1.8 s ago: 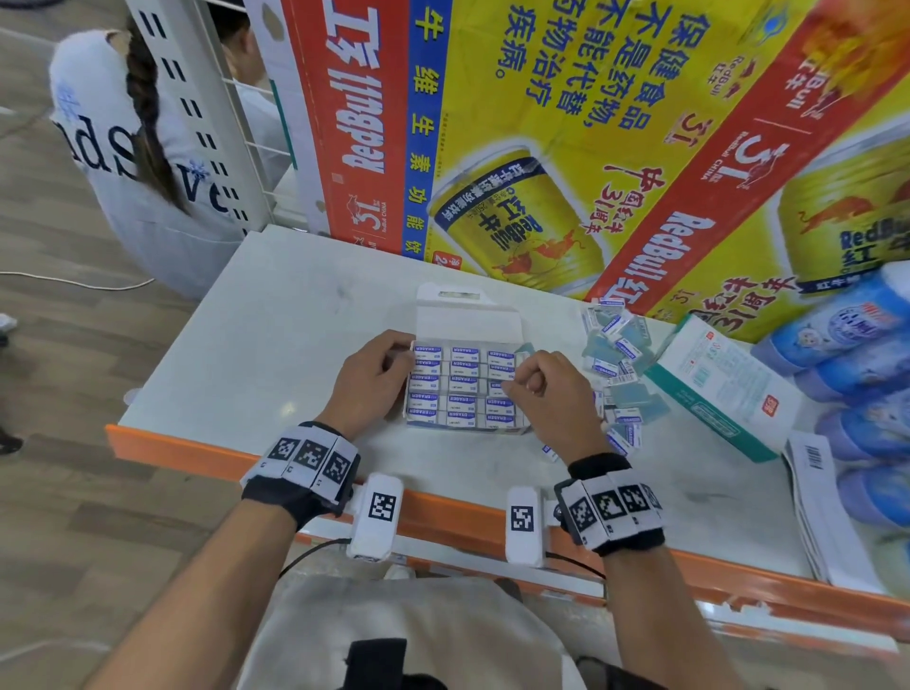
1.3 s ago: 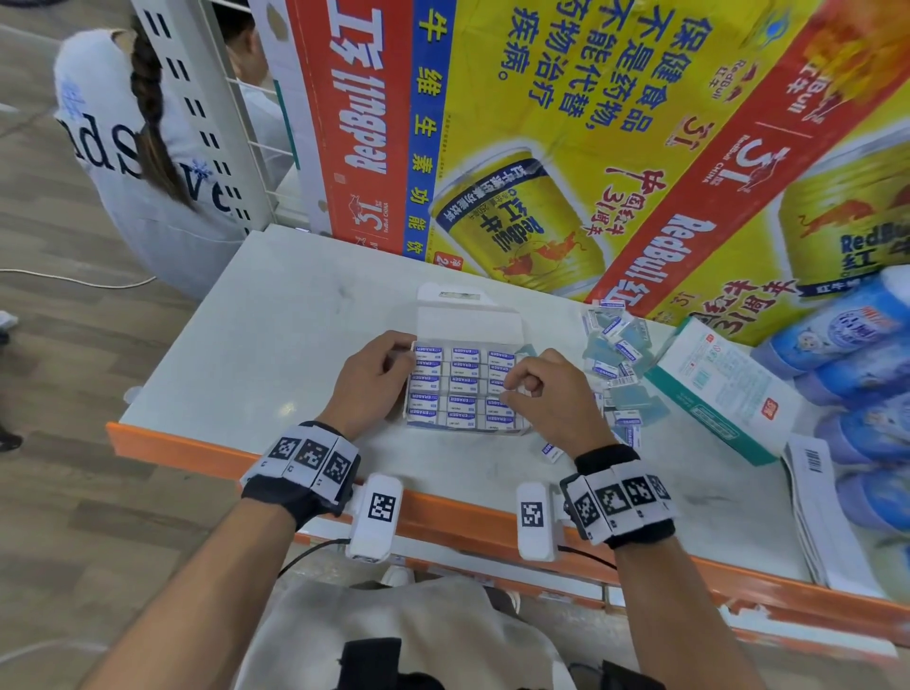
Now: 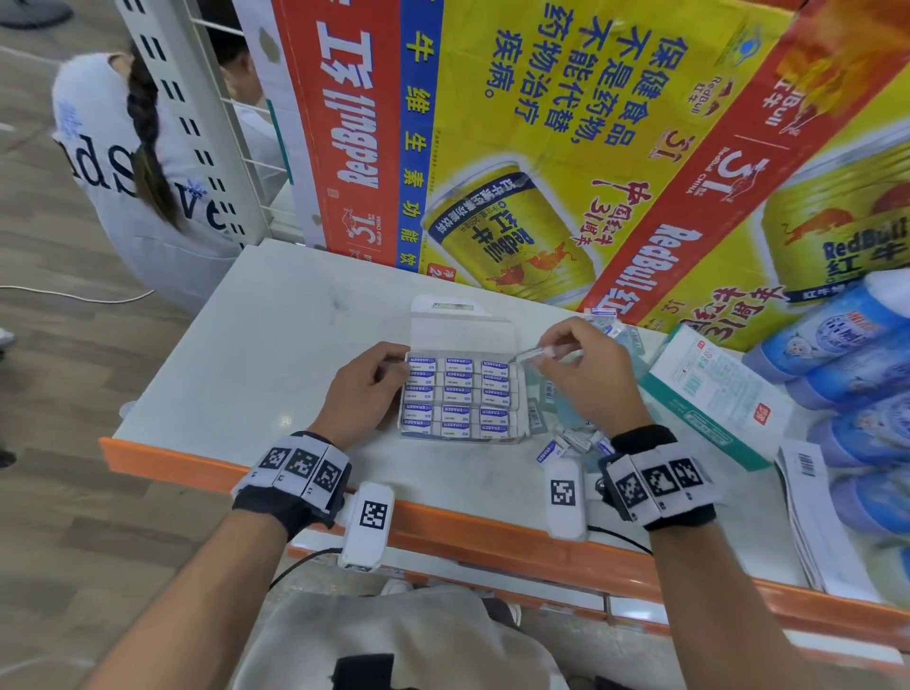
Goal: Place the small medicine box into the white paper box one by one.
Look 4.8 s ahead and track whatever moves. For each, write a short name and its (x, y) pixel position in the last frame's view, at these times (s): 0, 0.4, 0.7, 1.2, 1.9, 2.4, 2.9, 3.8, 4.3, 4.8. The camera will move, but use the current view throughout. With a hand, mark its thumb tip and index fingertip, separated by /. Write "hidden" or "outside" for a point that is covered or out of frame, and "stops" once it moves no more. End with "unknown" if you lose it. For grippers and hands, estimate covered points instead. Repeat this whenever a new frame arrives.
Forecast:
small blue-white medicine box: (532, 354) (433, 406) (419, 412) stops
small blue-white medicine box: (549, 452) (549, 452) (549, 452) (549, 452) (549, 452) (547, 440) (475, 405) (458, 413) stops
small blue-white medicine box: hidden hidden hidden hidden (601, 380) (601, 380) (601, 380) (601, 380) (598, 380) (578, 358)
right hand: (536, 358)/(543, 348) (449, 411)/(444, 403) (437, 418)/(430, 409) (428, 409)/(423, 412) (571, 441)/(543, 432) (546, 450)/(538, 432) (477, 416)/(469, 392) (491, 390)/(483, 390) (610, 390)/(594, 363) (571, 362)/(562, 347)

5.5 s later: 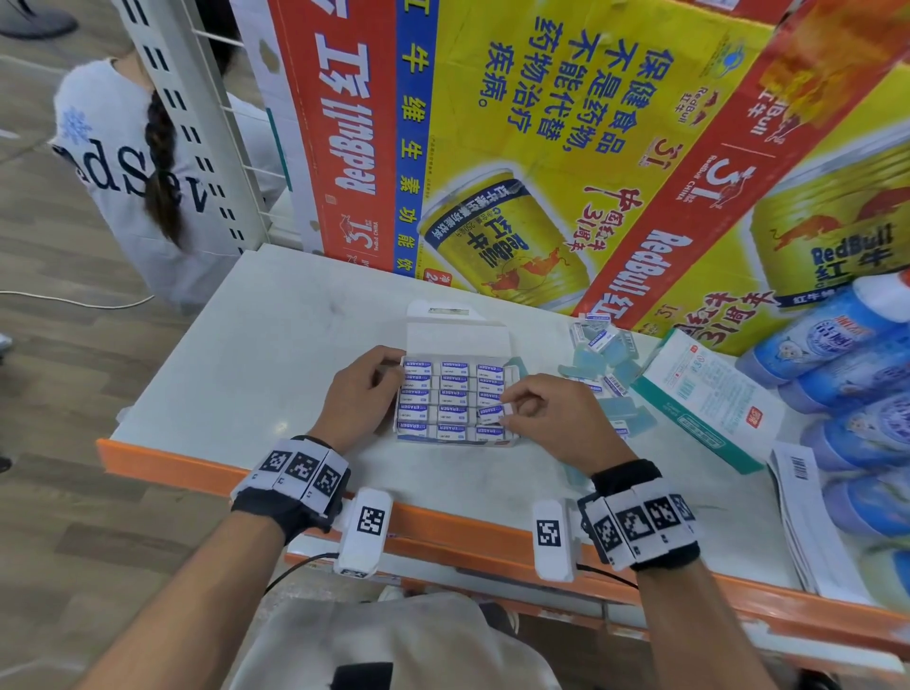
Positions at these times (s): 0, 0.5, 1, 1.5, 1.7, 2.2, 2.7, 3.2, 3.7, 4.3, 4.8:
small blue-white medicine box: hidden hidden hidden (583, 410) (583, 412) (495, 406) (418, 427) stops
small blue-white medicine box: hidden hidden hidden hidden (566, 449) (566, 449) (566, 449) (566, 449) (566, 446) (566, 443) (547, 398)
right hand: (503, 418)/(501, 404) (501, 416)/(497, 397) (511, 397)/(508, 401) (578, 420)/(569, 387) (583, 420)/(568, 395) (507, 414)/(517, 406) (442, 429)/(436, 430) (425, 425)/(424, 431) (512, 396)/(504, 398) (547, 451)/(542, 435) (543, 411)/(544, 397)

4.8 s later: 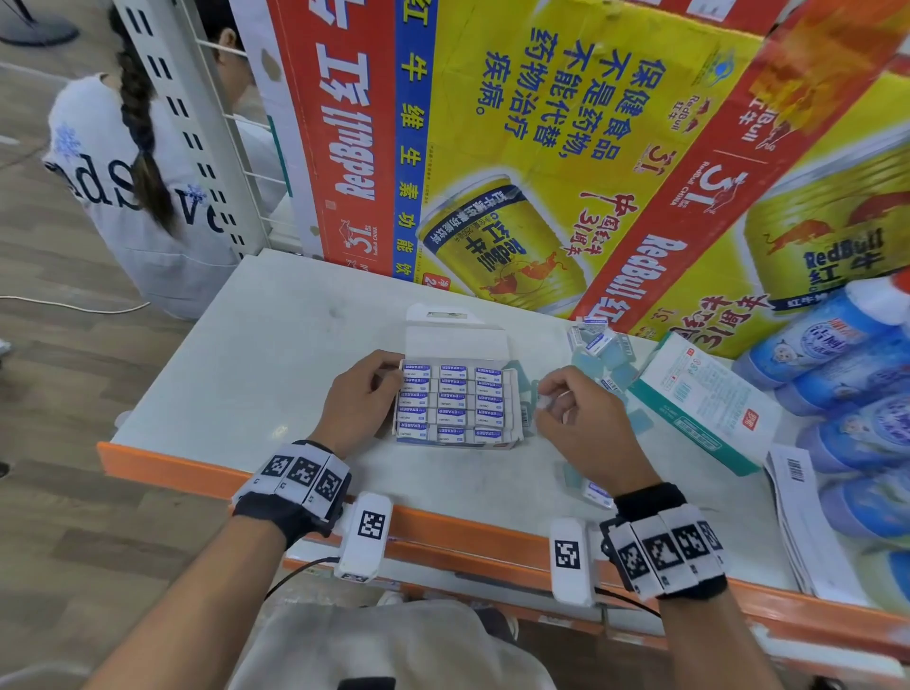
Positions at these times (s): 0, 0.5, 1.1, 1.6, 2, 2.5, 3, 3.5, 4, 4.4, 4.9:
small blue-white medicine box: (545, 401) (481, 419) (452, 432) stops
small blue-white medicine box: hidden hidden (580, 426) (580, 426) (580, 426) (580, 426) (583, 427) (542, 418) (495, 432) stops
right hand: (541, 413)/(542, 400) (503, 425)/(497, 421) (476, 432)/(470, 432) (475, 430)/(470, 441) (472, 430)/(468, 439) (596, 414)/(586, 406) (592, 454)/(583, 428) (556, 428)/(549, 416) (517, 435)/(511, 431) (514, 434)/(505, 436) (510, 432)/(502, 433)

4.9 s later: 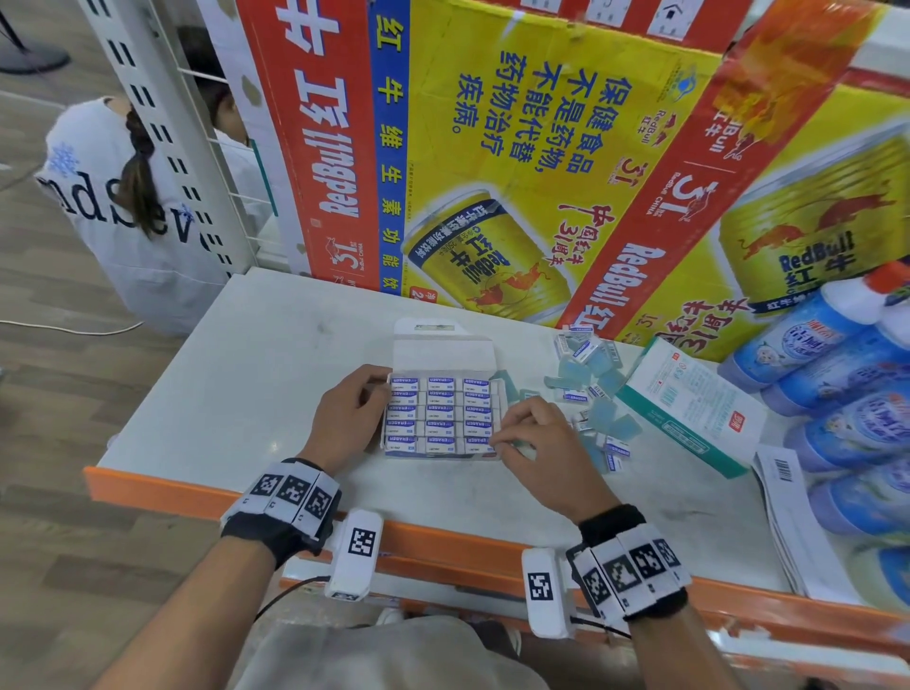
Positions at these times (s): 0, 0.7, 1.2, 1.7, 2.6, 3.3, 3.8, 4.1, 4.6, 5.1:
small blue-white medicine box: (574, 397) (570, 396) (557, 383) (455, 380) (402, 379) stops
small blue-white medicine box: hidden (558, 429) (558, 429) (558, 429) (558, 429) (558, 429) (561, 402) (561, 391) (466, 377) (445, 377)
right hand: (497, 442)/(490, 443) (572, 404)/(555, 384) (564, 382)/(543, 380) (476, 383)/(472, 378) (422, 378)/(418, 384) (561, 424)/(540, 394) (544, 412)/(550, 394) (534, 386)/(545, 394) (469, 383)/(463, 369) (453, 379)/(442, 368)

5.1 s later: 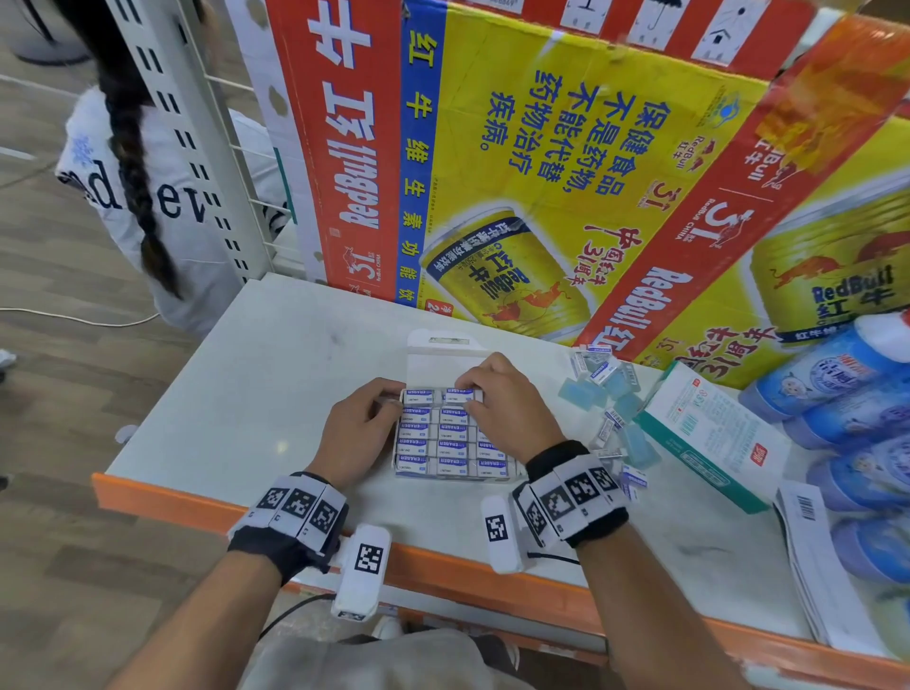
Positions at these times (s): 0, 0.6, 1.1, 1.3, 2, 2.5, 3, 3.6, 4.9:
small blue-white medicine box: (603, 370) (603, 370) (603, 372) (593, 380) (594, 382) (519, 396) (499, 402) stops
right hand: (468, 398)/(456, 386) (474, 399)/(457, 388) (615, 381)/(603, 356) (612, 390)/(595, 368) (588, 386)/(586, 380) (523, 402)/(519, 385) (503, 407)/(499, 394) (512, 404)/(509, 384) (559, 420)/(580, 413)

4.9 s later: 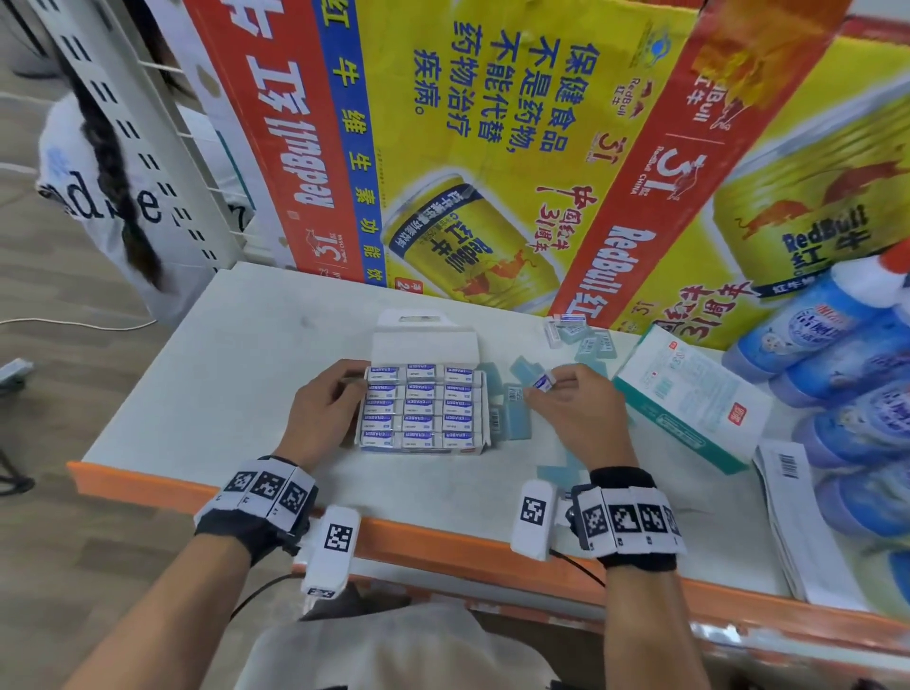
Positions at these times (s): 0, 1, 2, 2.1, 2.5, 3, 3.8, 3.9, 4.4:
small blue-white medicine box: (545, 383) (382, 389) stops
small blue-white medicine box: hidden (573, 405) (579, 408) (579, 408) (581, 409) (574, 410) (548, 389) (549, 391) (522, 362)
small blue-white medicine box: hidden (577, 420) (577, 420) (577, 420) (577, 420) (573, 417) (543, 405) (539, 409) (512, 392)
right hand: (526, 389)/(547, 381) (397, 389)/(410, 385) (516, 371)/(508, 376) (548, 381)/(539, 386) (602, 421)/(583, 396) (561, 420)/(567, 404) (555, 391)/(541, 378) (549, 396)/(540, 381) (514, 368)/(508, 356)

